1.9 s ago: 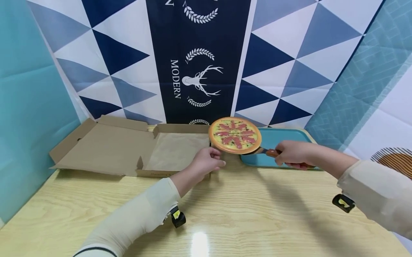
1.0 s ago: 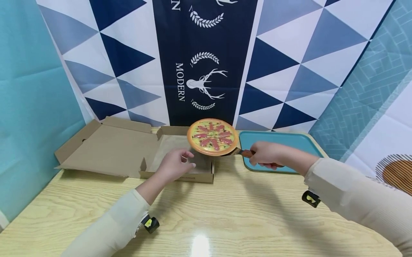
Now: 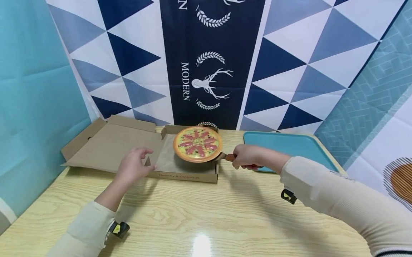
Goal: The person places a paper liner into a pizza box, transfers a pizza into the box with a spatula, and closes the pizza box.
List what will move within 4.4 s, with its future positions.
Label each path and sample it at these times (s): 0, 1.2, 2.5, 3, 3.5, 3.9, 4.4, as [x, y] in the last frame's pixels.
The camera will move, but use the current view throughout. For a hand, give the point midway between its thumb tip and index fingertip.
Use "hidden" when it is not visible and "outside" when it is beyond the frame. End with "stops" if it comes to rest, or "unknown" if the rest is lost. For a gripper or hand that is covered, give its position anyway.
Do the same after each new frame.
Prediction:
round toy pizza: [198, 143] [193, 145] [189, 149] stops
metal spatula with wooden handle: [223, 156] [218, 154] [214, 146] [212, 143] [215, 140] [215, 146] [221, 149]
right hand: [242, 168] [235, 164] [230, 150] [229, 146] [231, 139] [237, 144] [248, 144]

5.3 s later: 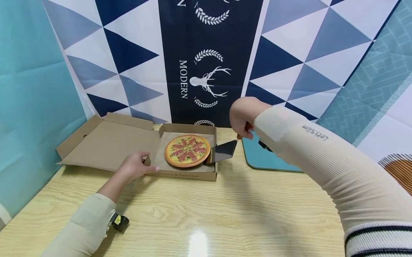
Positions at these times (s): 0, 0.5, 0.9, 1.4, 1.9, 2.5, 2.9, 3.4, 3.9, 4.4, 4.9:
metal spatula with wooden handle: [230, 146] [241, 139] [252, 143] [253, 150] [253, 152] [272, 154] [287, 158] [297, 162] [307, 166] [311, 165] hidden
right hand: [256, 136] [270, 130] [284, 141] [284, 158] [282, 167] [299, 172] [313, 177] [319, 179] [331, 184] [335, 185] unknown

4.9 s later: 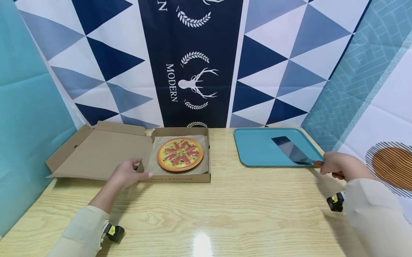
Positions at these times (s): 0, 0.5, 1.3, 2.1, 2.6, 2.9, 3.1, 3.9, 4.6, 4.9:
round toy pizza: [181, 154] [181, 154] [181, 154] [181, 154] [181, 154] [181, 154] [181, 154] [183, 157] [186, 161] [188, 162]
brown cardboard pizza box: [144, 153] [144, 153] [144, 153] [143, 153] [144, 153] [143, 153] [143, 153] [142, 153] [147, 153] [152, 153]
left hand: [153, 166] [153, 166] [124, 163] [66, 175] [66, 167] unknown

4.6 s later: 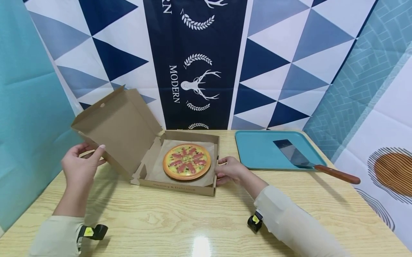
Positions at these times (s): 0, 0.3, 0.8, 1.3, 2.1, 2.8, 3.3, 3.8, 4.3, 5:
round toy pizza: [187, 161] [189, 163] [194, 165] [196, 167] stops
brown cardboard pizza box: [149, 153] [153, 153] [161, 151] [168, 150] [169, 149] [176, 145] [185, 143] [192, 142] [197, 141] [200, 140]
left hand: [105, 145] [113, 143] [127, 139] [136, 136] [136, 132] [146, 129] [154, 126] [163, 120] [170, 116] [174, 117]
right hand: [223, 167] [225, 171] [227, 178] [227, 187] [243, 148] [247, 160] [250, 170] [252, 176] [251, 183] [245, 184]

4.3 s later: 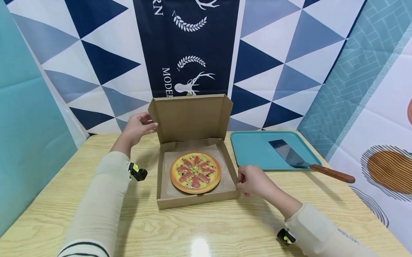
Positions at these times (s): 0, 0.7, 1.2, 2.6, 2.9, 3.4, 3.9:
left hand: [164, 119] [168, 120] [166, 115] [165, 103] [165, 105] [163, 96] [164, 116]
right hand: [247, 185] [242, 187] [244, 118] [236, 94] [235, 94] [236, 94] [237, 114]

